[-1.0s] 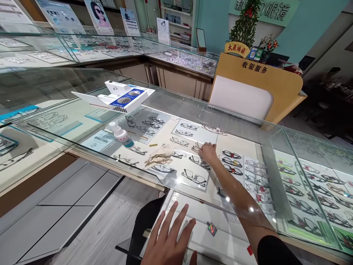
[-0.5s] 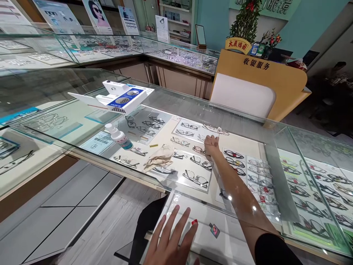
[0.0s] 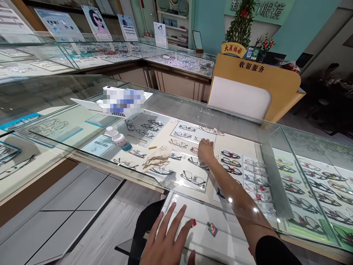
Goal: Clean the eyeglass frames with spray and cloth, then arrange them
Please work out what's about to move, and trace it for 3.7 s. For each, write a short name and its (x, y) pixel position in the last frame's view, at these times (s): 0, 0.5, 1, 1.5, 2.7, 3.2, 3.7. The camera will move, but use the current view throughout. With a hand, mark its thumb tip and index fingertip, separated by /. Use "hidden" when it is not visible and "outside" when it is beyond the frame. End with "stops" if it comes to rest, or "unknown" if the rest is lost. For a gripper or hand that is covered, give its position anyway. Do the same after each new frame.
thin rose-gold eyeglass frames: (211, 130) (211, 130) hidden hidden (204, 134) (203, 135) (205, 133)
left hand: (190, 243)/(192, 222) (185, 255)/(195, 231) outside/(194, 245) outside/(193, 248) unknown
right hand: (196, 151)/(197, 148) (202, 245)/(211, 243) (213, 138)/(213, 135) (217, 215)/(209, 182) (198, 139)/(207, 133) (198, 136)/(206, 134) (181, 160)/(183, 153)

